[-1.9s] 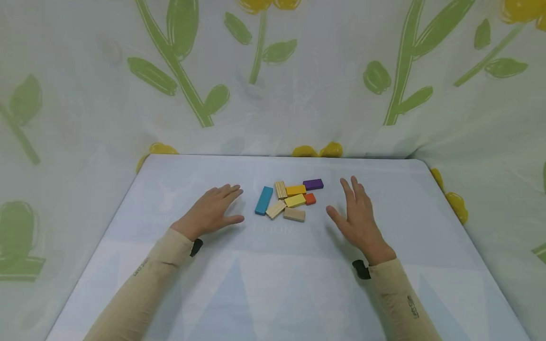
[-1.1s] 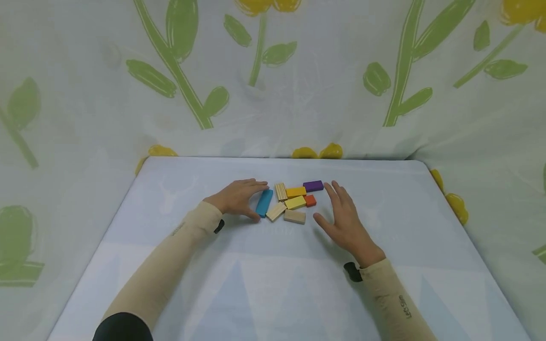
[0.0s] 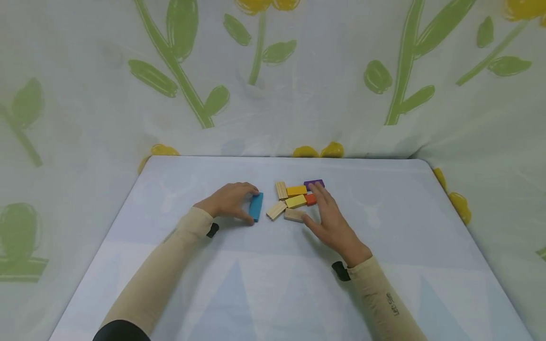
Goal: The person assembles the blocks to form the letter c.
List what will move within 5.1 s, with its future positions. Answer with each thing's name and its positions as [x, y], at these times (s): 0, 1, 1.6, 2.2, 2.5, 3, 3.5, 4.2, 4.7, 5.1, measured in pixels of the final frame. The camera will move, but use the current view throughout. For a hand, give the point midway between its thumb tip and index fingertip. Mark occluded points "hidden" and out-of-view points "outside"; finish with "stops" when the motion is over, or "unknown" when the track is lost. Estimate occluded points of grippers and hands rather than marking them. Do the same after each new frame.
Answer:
long blue block: [256, 207] [234, 222] stops
left hand: [255, 209] [233, 225] [230, 229] stops
right hand: [305, 201] [286, 203] [273, 213] [269, 216] [269, 216] [269, 214] [269, 215] [267, 216] [264, 219] [263, 220]

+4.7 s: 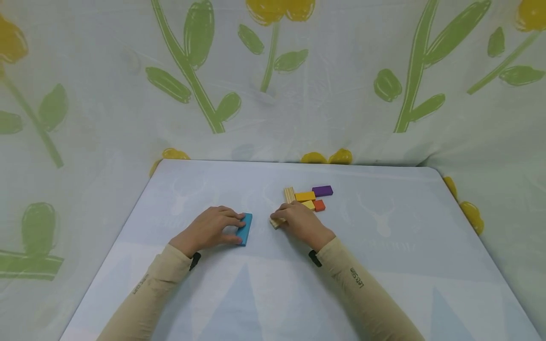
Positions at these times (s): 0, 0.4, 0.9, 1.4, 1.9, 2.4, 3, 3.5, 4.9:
pale wooden block: [278, 221] [277, 221] [275, 222] [267, 210] [256, 201] [254, 203] [251, 207] stops
right hand: [273, 224] [272, 224] [272, 224] [266, 210] [257, 201] [253, 203] [250, 207] stops

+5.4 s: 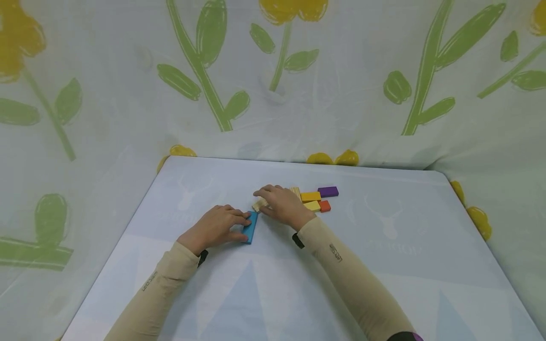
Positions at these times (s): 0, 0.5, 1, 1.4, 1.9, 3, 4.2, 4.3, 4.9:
left hand: [246, 232] [246, 233] [247, 233] [246, 233] [246, 233] [247, 233] [248, 232] [248, 230] [253, 219]
right hand: [254, 203] [245, 195] [255, 189] [267, 190] [290, 193] [309, 214] [304, 222] stops

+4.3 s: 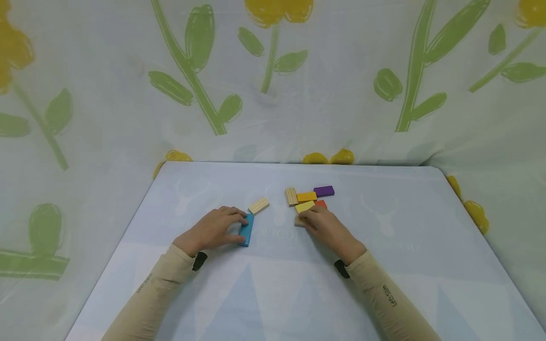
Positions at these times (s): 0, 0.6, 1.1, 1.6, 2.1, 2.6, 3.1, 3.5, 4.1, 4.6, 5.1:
tan wooden block: [302, 222] [302, 223] [302, 222] [300, 223] [300, 226] [300, 226] [293, 223] [285, 221] [270, 229] [260, 236] [258, 248]
left hand: [244, 232] [249, 220] stops
right hand: [300, 223] [300, 222] [300, 224] [300, 225] [299, 228] [299, 227] [290, 225] [282, 222] [266, 232] [256, 239] [253, 249]

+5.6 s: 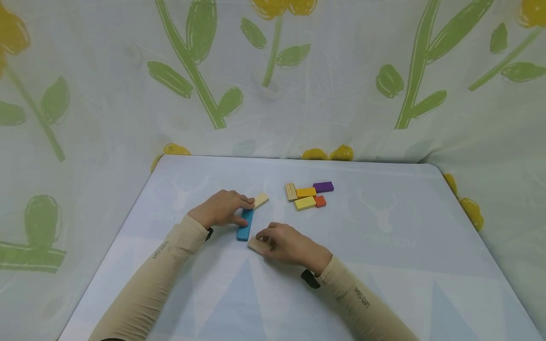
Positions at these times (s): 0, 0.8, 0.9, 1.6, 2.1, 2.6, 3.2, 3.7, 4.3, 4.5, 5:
right hand: [258, 249] [251, 257] [251, 257] [249, 255] [250, 254] [256, 241] [261, 226] [264, 218] [272, 211] [276, 208] [286, 197]

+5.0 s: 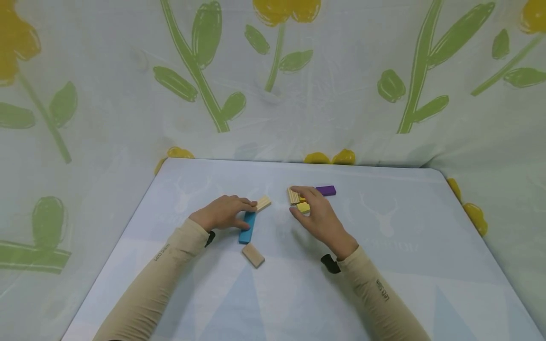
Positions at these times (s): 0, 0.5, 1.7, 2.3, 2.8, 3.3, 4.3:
striped wooden block: [293, 195] [293, 195] [293, 195] [291, 193] [291, 193] [288, 192] [282, 189]
right hand: [288, 200] [295, 194] [289, 191] [286, 192] [288, 193] [286, 193] [280, 188]

